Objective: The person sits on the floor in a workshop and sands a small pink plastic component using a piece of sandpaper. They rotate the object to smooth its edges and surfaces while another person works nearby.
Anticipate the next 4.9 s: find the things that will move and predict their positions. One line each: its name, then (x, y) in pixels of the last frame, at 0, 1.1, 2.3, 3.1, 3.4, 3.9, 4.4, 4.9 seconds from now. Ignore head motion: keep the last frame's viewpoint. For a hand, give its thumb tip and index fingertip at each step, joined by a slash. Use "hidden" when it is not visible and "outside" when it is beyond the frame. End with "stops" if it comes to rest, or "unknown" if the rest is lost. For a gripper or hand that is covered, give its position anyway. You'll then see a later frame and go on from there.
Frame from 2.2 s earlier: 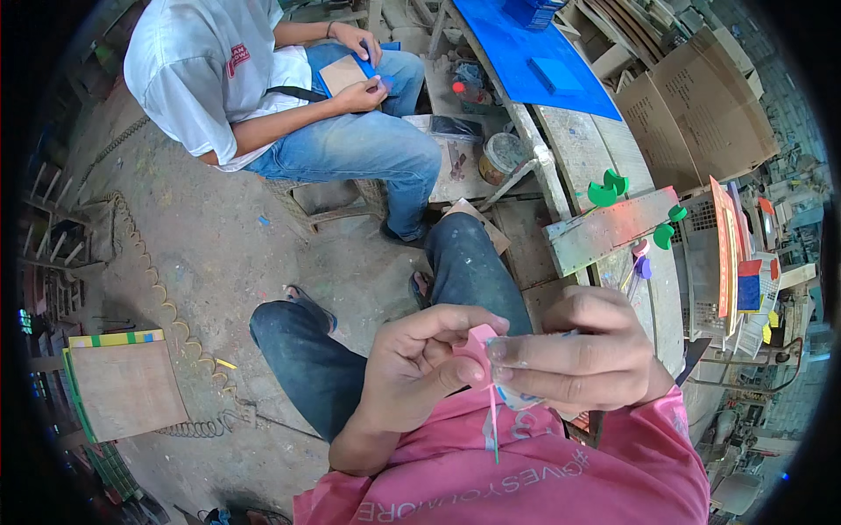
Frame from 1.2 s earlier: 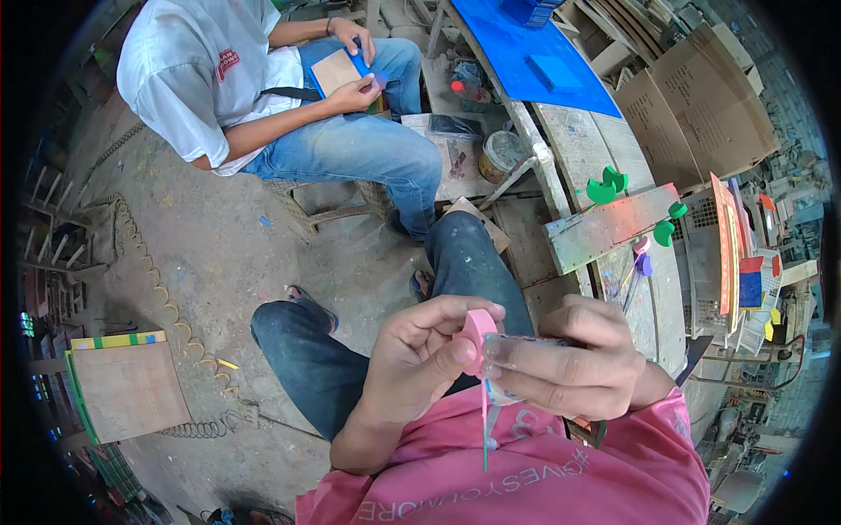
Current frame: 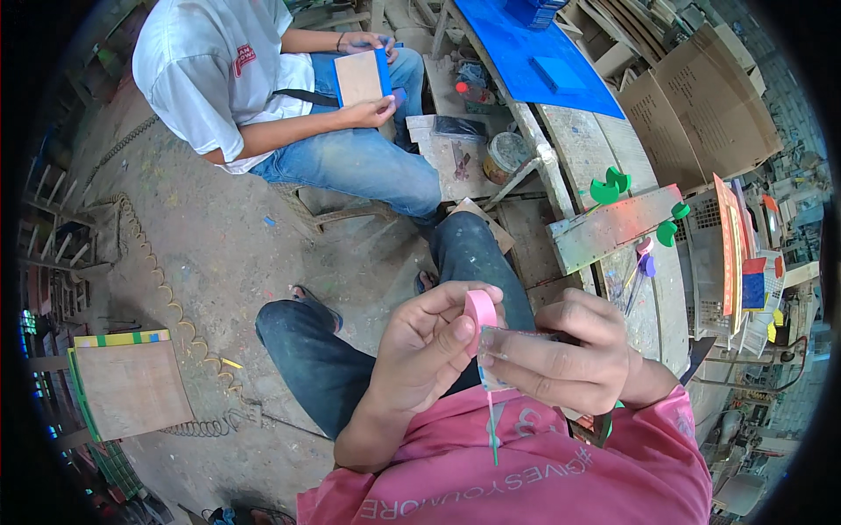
pink crescent piece on a thin stick: (480, 316) (459, 334) (496, 406) outside (267, 513) (281, 512) (283, 518) (270, 512)
folded piece of sandpaper: (494, 361) (653, 288) (613, 289) (275, 479) (304, 502) (320, 521) (316, 510) (320, 513)
left hand: (465, 323)/(491, 290) (480, 351)/(450, 308) (526, 445)/(469, 389) outside/(137, 488) outside/(187, 480) outside/(190, 480) outside/(189, 490) outside/(197, 497)
right hand: (519, 372)/(498, 356) (644, 323)/(642, 294) (522, 348)/(601, 153) (247, 481)/(178, 435) (318, 499)/(285, 512) (333, 510)/outside (326, 504)/(306, 522) (324, 502)/(299, 520)

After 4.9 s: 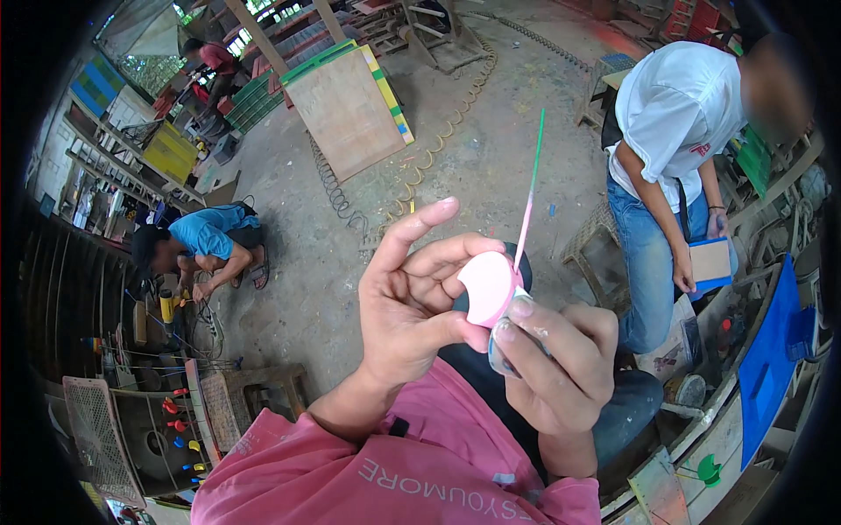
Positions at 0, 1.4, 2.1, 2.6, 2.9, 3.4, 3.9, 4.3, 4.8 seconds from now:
pink crescent piece on a thin stick: (488, 289) (508, 277) (509, 273) (488, 266) (490, 275) (491, 281) (487, 270) (502, 284) (497, 282)
folded piece of sandpaper: (507, 341) (562, 312) (558, 323) (513, 299) (518, 295) (521, 301) (495, 319) (563, 297) (521, 307)
left hand: (478, 343)/(438, 198) (505, 323)/(485, 215) (505, 321)/(486, 215) (484, 304)/(458, 209) (485, 312)/(464, 212) (484, 325)/(465, 216) (479, 310)/(456, 212) (494, 324)/(474, 217) (492, 324)/(467, 217)
right hand: (506, 342)/(505, 321) (563, 295)/(557, 266) (543, 302)/(539, 277) (512, 308)/(510, 281) (517, 311)/(516, 284) (517, 314)/(519, 288) (505, 329)/(501, 303) (546, 314)/(558, 290) (521, 325)/(521, 295)

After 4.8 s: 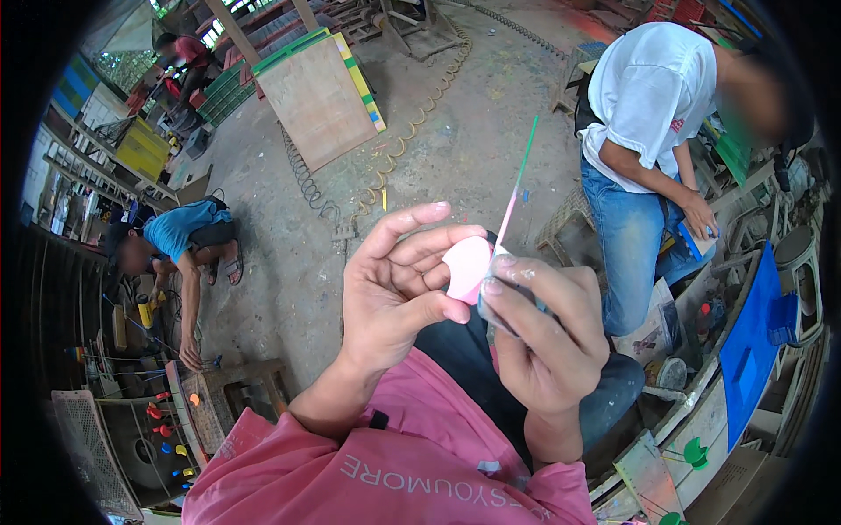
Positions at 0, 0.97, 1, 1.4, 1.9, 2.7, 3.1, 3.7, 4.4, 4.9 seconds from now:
pink crescent piece on a thin stick: (468, 269) (498, 301) (500, 305) (488, 278) (489, 277) (487, 269) (480, 260) (484, 261) (493, 267) (488, 270)
folded piece of sandpaper: (494, 295) (604, 277) (612, 274) (557, 290) (518, 295) (514, 290) (499, 308) (505, 290) (536, 270) (516, 285)
left hand: (464, 313)/(435, 203) (482, 343)/(476, 224) (481, 344)/(477, 224) (475, 322)/(461, 211) (480, 327)/(458, 208) (482, 313)/(454, 205) (478, 301)/(443, 203) (480, 302)/(450, 209) (482, 307)/(461, 210) (481, 310)/(457, 213)
right hand: (495, 314)/(494, 283) (522, 298)/(621, 227) (532, 294)/(626, 230) (548, 316)/(561, 293) (521, 315)/(519, 286) (516, 309)/(515, 280) (509, 318)/(506, 291) (512, 311)/(508, 282) (535, 294)/(539, 263) (522, 309)/(519, 278)

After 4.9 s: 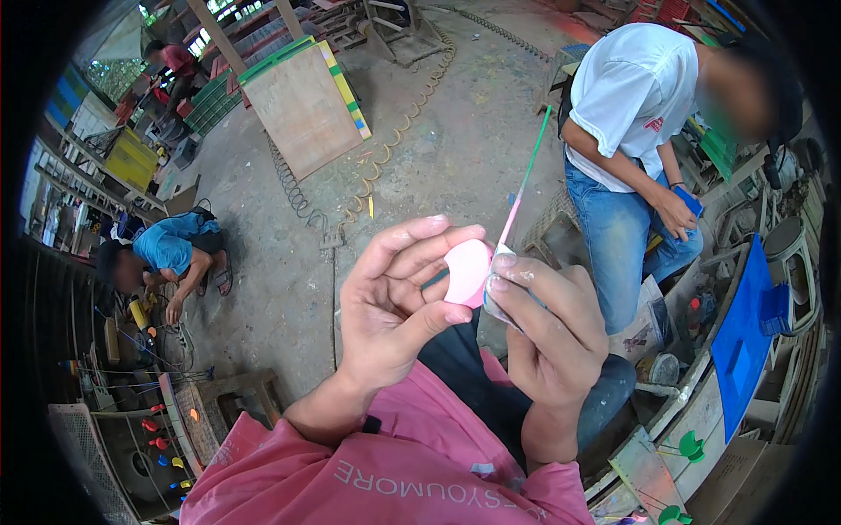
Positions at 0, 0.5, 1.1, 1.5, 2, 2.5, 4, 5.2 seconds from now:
folded piece of sandpaper: (497, 287) (479, 302) (532, 271) (508, 279) (496, 288) (494, 291) (493, 302) (486, 308)
left hand: (463, 313)/(436, 218) (454, 297)/(429, 209) (464, 304)/(438, 210) (458, 300)/(431, 207) (458, 303)/(431, 209) (458, 301)/(430, 212) (471, 308)/(446, 229) (465, 307)/(441, 226)
right hand: (504, 311)/(498, 281) (490, 319)/(484, 292) (526, 299)/(526, 270) (519, 304)/(510, 274) (506, 308)/(498, 279) (507, 310)/(499, 281) (503, 320)/(497, 292) (497, 326)/(490, 300)

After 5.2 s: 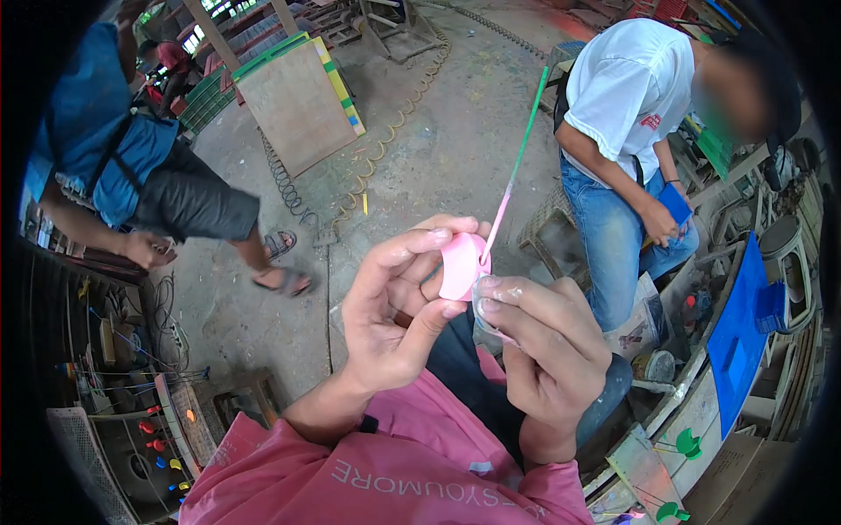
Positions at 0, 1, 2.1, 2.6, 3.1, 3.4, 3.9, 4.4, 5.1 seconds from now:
pink crescent piece on a thin stick: (463, 266) (467, 275) (469, 270) (470, 276) (468, 275) (480, 285) (509, 323) (504, 311) (474, 275)
folded piece of sandpaper: (484, 310) (487, 325) (485, 326) (491, 329) (499, 333) (581, 306) (605, 287) (599, 299) (578, 283)
left hand: (463, 309)/(438, 227) (463, 312)/(444, 231) (464, 307)/(448, 228) (462, 311)/(449, 232) (456, 307)/(442, 229) (472, 321)/(456, 239) (493, 358)/(500, 283) (499, 355)/(497, 262) (482, 316)/(454, 222)
right hand: (495, 328)/(488, 302) (495, 333)/(492, 308) (493, 333)/(487, 309) (504, 337)/(495, 317) (510, 343)/(513, 325) (502, 347)/(620, 239) (527, 321)/(628, 218) (520, 313)/(627, 238) (549, 287)/(566, 258)

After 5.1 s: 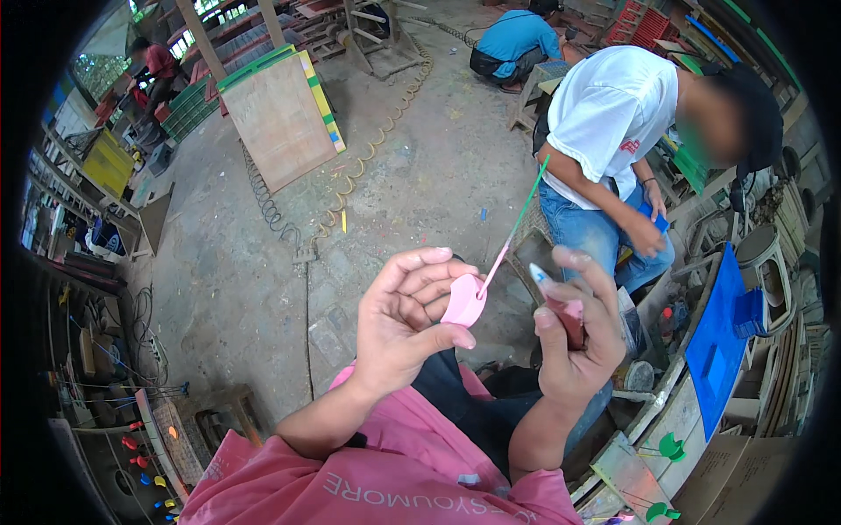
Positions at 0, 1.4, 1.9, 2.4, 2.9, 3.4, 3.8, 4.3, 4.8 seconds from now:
pink crescent piece on a thin stick: (464, 301) (456, 314) (458, 310) (459, 313) (458, 313) (458, 313) (481, 333) (500, 338) (507, 345)
folded piece of sandpaper: (561, 307) (486, 339) (477, 361) (488, 342) (478, 364) (522, 329) (595, 310) (598, 307) (612, 300)
left hand: (472, 339)/(445, 251) (467, 368)/(429, 254) (469, 362)/(428, 253) (470, 367)/(433, 254) (466, 368)/(429, 254) (463, 368)/(429, 254) (477, 381)/(455, 261) (501, 362)/(494, 275) (487, 345)/(494, 272)
right hand: (535, 310)/(551, 285) (486, 354)/(484, 334) (485, 361)/(478, 345) (490, 360)/(486, 339) (486, 367)/(481, 349) (510, 345)/(527, 316) (545, 322)/(596, 254) (548, 318)/(598, 262) (562, 311)/(603, 258)

